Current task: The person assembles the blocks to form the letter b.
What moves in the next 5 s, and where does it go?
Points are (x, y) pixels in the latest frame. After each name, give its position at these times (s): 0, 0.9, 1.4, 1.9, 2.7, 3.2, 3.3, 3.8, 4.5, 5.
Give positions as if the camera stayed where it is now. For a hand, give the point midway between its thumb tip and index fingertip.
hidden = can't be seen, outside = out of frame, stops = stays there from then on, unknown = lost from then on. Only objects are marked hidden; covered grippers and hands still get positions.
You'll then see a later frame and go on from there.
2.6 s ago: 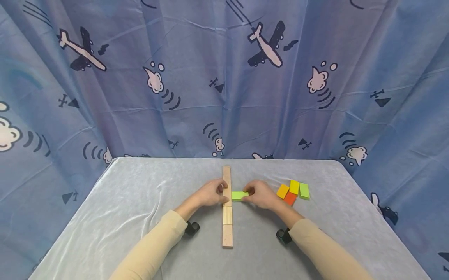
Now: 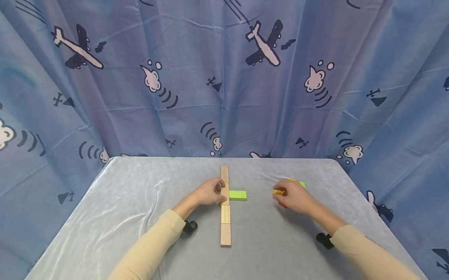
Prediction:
red block: (282, 205) (285, 200) (284, 203) (281, 205) (270, 201) (262, 195) (262, 195) (258, 195) stops
right hand: (280, 192) (292, 198) (292, 202) (291, 204) (280, 200) (272, 195) (271, 195) (268, 196) (267, 202) (269, 202)

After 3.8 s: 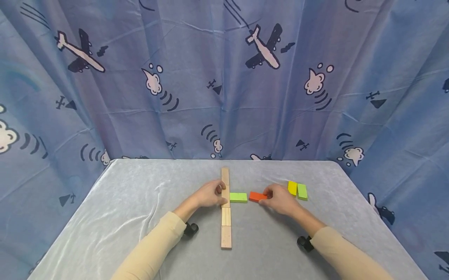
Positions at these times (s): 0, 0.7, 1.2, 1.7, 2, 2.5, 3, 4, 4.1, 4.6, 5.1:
orange block: (280, 192) (280, 192) (280, 192) (280, 192) (280, 192) (280, 193) (279, 193) (274, 209) (273, 211) (269, 217) (267, 219)
right hand: (269, 199) (268, 204) (270, 204) (280, 198) (287, 193) (286, 191) (284, 193) (278, 209) (278, 211) (274, 217) (273, 219)

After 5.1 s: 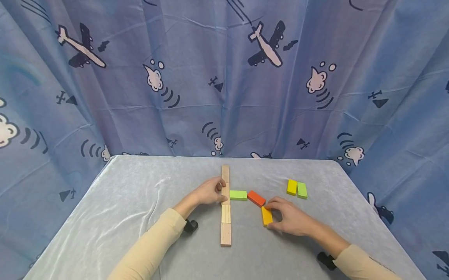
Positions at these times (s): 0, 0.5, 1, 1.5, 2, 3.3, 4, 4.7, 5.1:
yellow block: (292, 187) (292, 187) (292, 187) (292, 187) (292, 187) (291, 186) (286, 187) (279, 196) (274, 207)
right hand: (272, 217) (271, 217) (273, 216) (276, 210) (287, 191) (296, 186) (291, 187) (285, 197) (280, 208)

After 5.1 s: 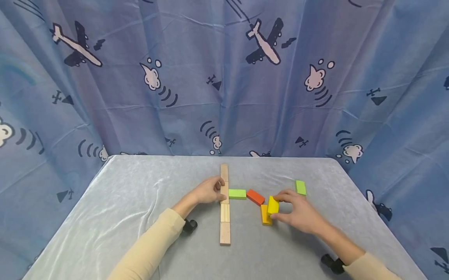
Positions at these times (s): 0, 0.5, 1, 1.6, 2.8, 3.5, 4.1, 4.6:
yellow block: (273, 205) (271, 222) (271, 234) (270, 238) (264, 236) stops
right hand: (279, 206) (276, 222) (275, 235) (275, 240) (274, 235) (289, 207) (299, 191) (303, 186)

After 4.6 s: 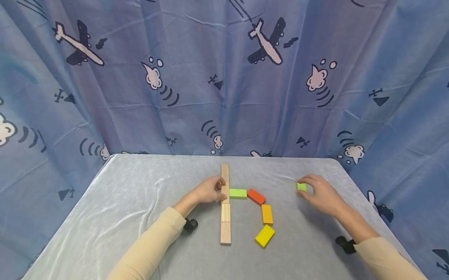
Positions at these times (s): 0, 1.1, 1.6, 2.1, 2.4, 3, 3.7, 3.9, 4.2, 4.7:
light green block: (302, 187) (301, 187) (300, 187) (296, 188) (293, 189) (281, 192) (267, 200) (265, 203) (261, 206) (254, 214)
right hand: (304, 187) (305, 187) (305, 188) (301, 188) (296, 188) (285, 193) (271, 200) (268, 203) (264, 207) (257, 213)

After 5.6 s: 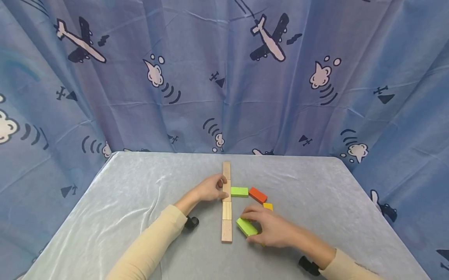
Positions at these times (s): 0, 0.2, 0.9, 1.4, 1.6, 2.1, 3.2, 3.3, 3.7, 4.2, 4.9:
light green block: (247, 228) (246, 231) (244, 233) (244, 229) (244, 227) (243, 229) (243, 236) stops
left hand: (235, 189) (235, 189) (235, 189) (235, 189) (235, 189) (235, 189) (235, 189) (235, 189) (234, 191) (233, 199) (235, 217)
right hand: (250, 229) (249, 232) (247, 235) (248, 230) (249, 227) (248, 230) (253, 226) (255, 224) (265, 222) (273, 230) (273, 237)

